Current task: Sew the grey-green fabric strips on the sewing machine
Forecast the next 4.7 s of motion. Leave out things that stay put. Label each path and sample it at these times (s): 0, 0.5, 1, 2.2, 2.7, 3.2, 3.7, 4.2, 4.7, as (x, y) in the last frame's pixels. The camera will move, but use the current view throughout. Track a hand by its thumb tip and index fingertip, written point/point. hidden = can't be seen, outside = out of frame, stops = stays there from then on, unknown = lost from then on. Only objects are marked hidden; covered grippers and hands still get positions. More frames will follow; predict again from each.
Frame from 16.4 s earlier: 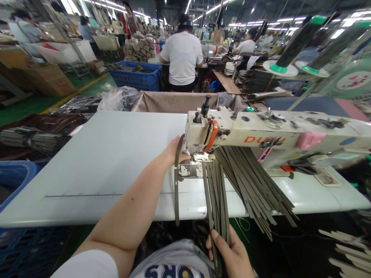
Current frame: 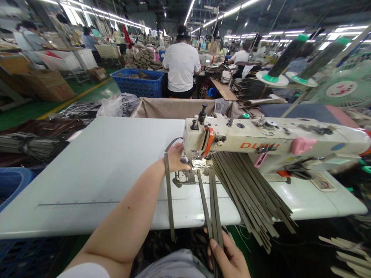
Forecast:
grey-green fabric strip: (203, 201) (203, 201) (198, 200) (196, 195) (196, 197) (193, 185) hidden hidden hidden
right hand: (212, 237)/(205, 230) (211, 234)/(210, 231) (206, 231)/(206, 227) (200, 219)/(201, 224) (203, 224)/(203, 229) (210, 232)/(202, 235) (212, 229)/(206, 232) (212, 229)/(209, 236) (214, 229)/(211, 237)

